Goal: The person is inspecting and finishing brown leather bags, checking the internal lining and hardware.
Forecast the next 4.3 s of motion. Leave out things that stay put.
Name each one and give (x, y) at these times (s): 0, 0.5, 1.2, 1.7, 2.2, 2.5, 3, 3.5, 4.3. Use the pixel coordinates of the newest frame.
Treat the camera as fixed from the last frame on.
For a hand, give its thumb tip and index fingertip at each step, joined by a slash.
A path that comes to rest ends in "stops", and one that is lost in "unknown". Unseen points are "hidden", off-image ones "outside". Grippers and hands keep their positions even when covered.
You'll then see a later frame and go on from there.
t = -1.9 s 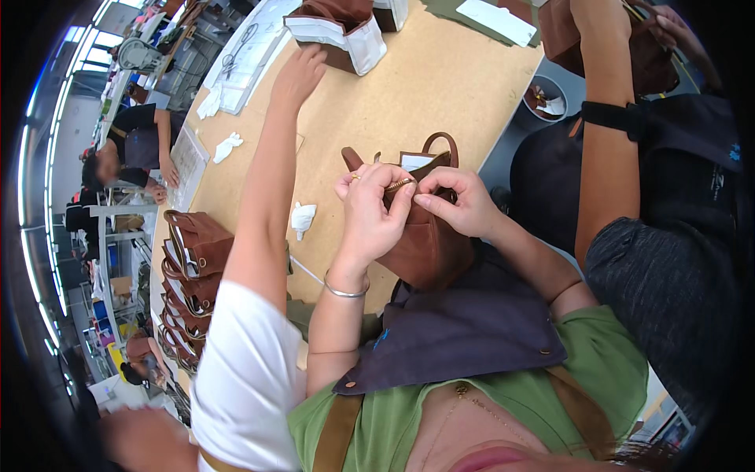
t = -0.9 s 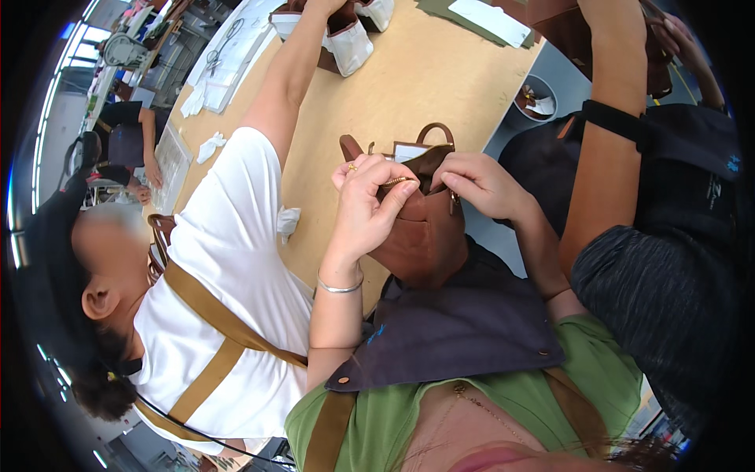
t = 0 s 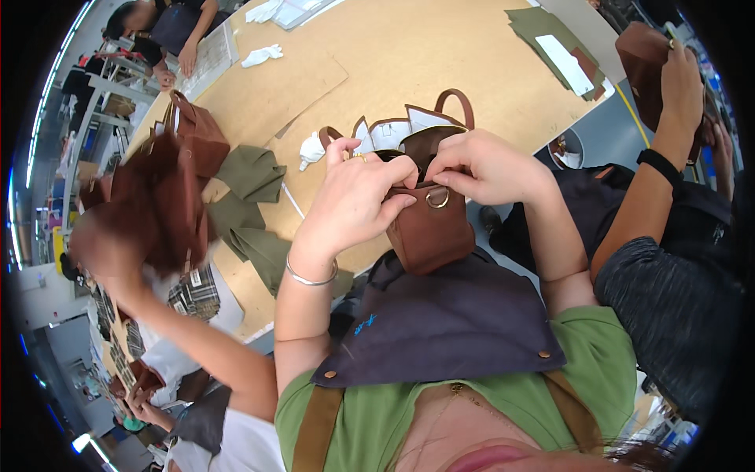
brown leather handbag: (425, 203) (402, 211) (386, 215) (382, 214) (376, 214) (338, 161) (391, 147) (395, 154) (369, 217)
left hand: (409, 199)/(405, 188) (387, 209)/(392, 207) (369, 209)/(366, 201) (364, 212)/(363, 209) (341, 214)/(341, 201) (374, 261)/(382, 201) (362, 214)/(362, 202) (399, 234)/(398, 219) (367, 213)/(367, 206)
right hand: (443, 182)/(436, 180) (412, 194)/(409, 191) (402, 189)/(398, 188) (403, 193)/(400, 193) (397, 225)/(399, 211) (427, 132)/(412, 119) (448, 135)/(433, 116) (403, 200)/(396, 196) (365, 160)/(378, 164)

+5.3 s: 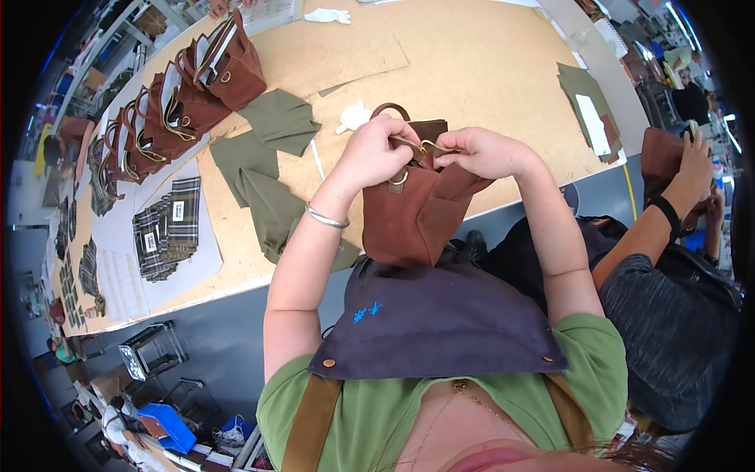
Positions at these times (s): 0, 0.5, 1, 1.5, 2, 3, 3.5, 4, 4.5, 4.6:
left hand: (410, 152)/(410, 145) (424, 170)/(425, 157) (438, 205)/(432, 194) (431, 193)/(427, 188) (434, 196)/(424, 189) (431, 194)/(420, 194) (427, 194)/(416, 190) (433, 193)/(421, 186) (425, 162)/(415, 149) (428, 162)/(418, 157)
right hand: (439, 164)/(435, 165) (445, 160)/(440, 157) (448, 173)/(442, 166) (458, 179)/(446, 177) (456, 183)/(440, 182) (451, 183)/(435, 181) (442, 191)/(434, 186) (445, 189)/(439, 181) (450, 186)/(452, 153) (446, 183)/(456, 152)

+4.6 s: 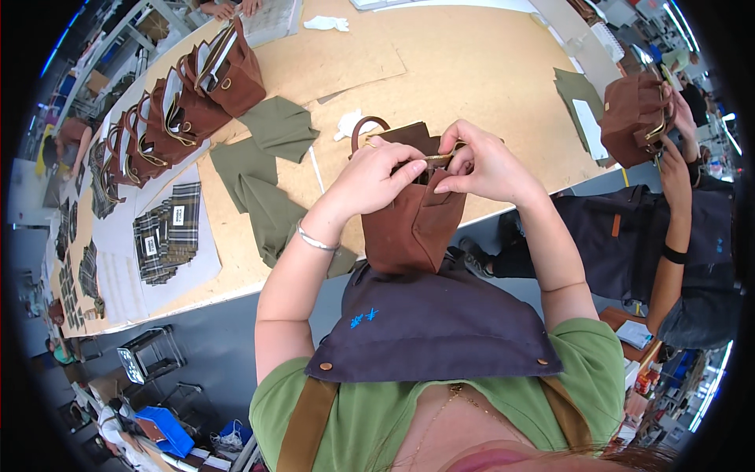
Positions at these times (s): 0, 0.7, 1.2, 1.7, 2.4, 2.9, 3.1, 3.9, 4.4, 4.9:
left hand: (422, 168)/(413, 163) (434, 164)/(429, 161) (427, 165)/(424, 161) (427, 167)/(419, 163) (436, 187)/(426, 173) (451, 194)/(438, 189) (451, 187)/(439, 179) (444, 193)/(435, 185) (442, 186)/(433, 184) (430, 185)/(422, 179)
right hand: (440, 188)/(450, 158) (448, 172)/(452, 167) (442, 168)/(450, 164) (441, 168)/(451, 165) (453, 161)/(464, 140) (461, 162)/(493, 151) (459, 161)/(489, 149) (455, 168)/(491, 160) (445, 169)/(480, 160) (438, 172)/(456, 155)

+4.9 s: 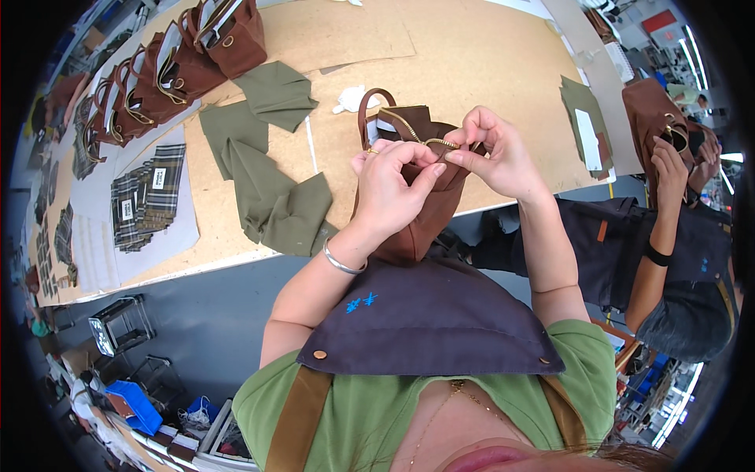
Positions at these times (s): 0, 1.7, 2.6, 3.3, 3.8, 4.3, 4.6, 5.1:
brown leather handbag: (415, 186) (415, 186) (413, 132) (416, 138) (417, 134) (438, 183) stops
left hand: (436, 170)/(429, 162) (434, 182)/(428, 177) (370, 176)/(372, 171) (411, 164)/(413, 159) (408, 196)/(412, 188) (417, 179)/(416, 162) (423, 179)/(425, 168) (420, 183)/(416, 168)
right hand: (448, 157)/(469, 143) (444, 178)/(448, 148) (486, 156)/(484, 142) (438, 202)/(438, 197) (420, 182)/(422, 181) (442, 169)/(441, 165) (448, 169)/(445, 164) (443, 176)/(440, 172)

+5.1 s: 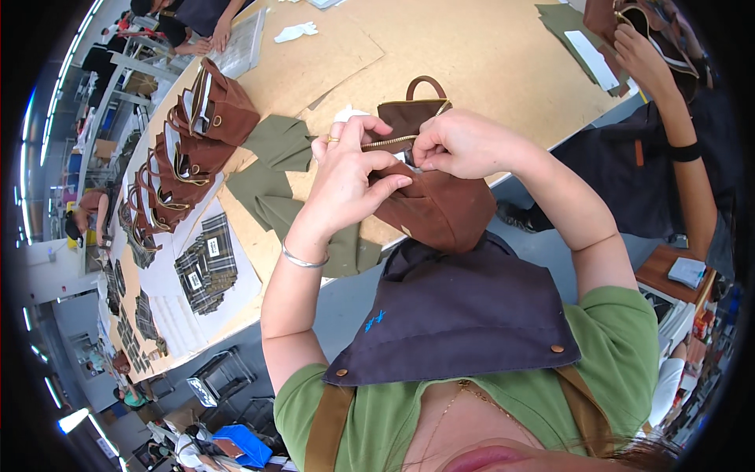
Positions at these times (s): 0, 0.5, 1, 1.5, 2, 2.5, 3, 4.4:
left hand: (404, 185)/(396, 172) (403, 186)/(394, 174) (405, 188)/(397, 177) (395, 176)/(388, 170) (400, 172)/(393, 166) (398, 167)/(391, 165) (399, 163)/(391, 164) (398, 161)/(394, 154)
right hand: (427, 167)/(424, 165) (429, 169)/(423, 173) (429, 180)/(425, 180) (422, 166)/(424, 153) (413, 153)/(417, 151) (412, 151)/(411, 152) stops

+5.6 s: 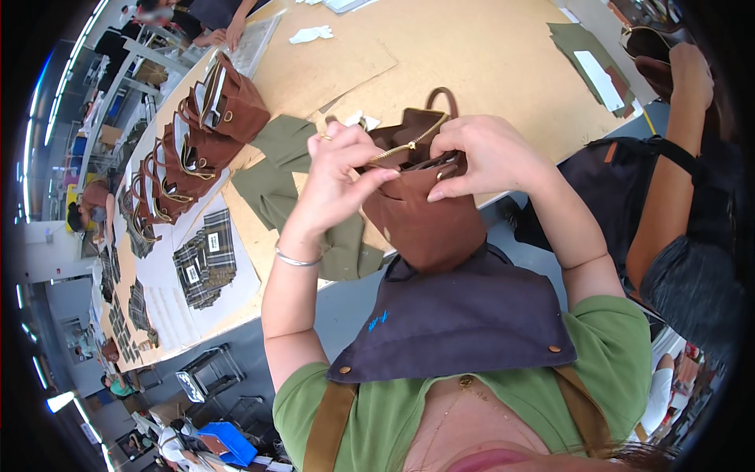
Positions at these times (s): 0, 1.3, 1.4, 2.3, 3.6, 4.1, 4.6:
brown leather handbag: (425, 195) (402, 206) (401, 205) (408, 201) (400, 152) (460, 115) (528, 68)
left hand: (394, 180)/(388, 168) (380, 197)/(378, 192) (381, 197)/(378, 192) (390, 193)/(385, 190) (385, 221)/(372, 198) (396, 204)/(383, 172) (267, 141)/(247, 130)
right hand: (438, 196)/(448, 163) (421, 183)/(419, 184) (419, 184)/(418, 184) (413, 191)/(419, 181) (466, 168)/(468, 157) (502, 85)/(501, 83) (552, 79)/(558, 64)

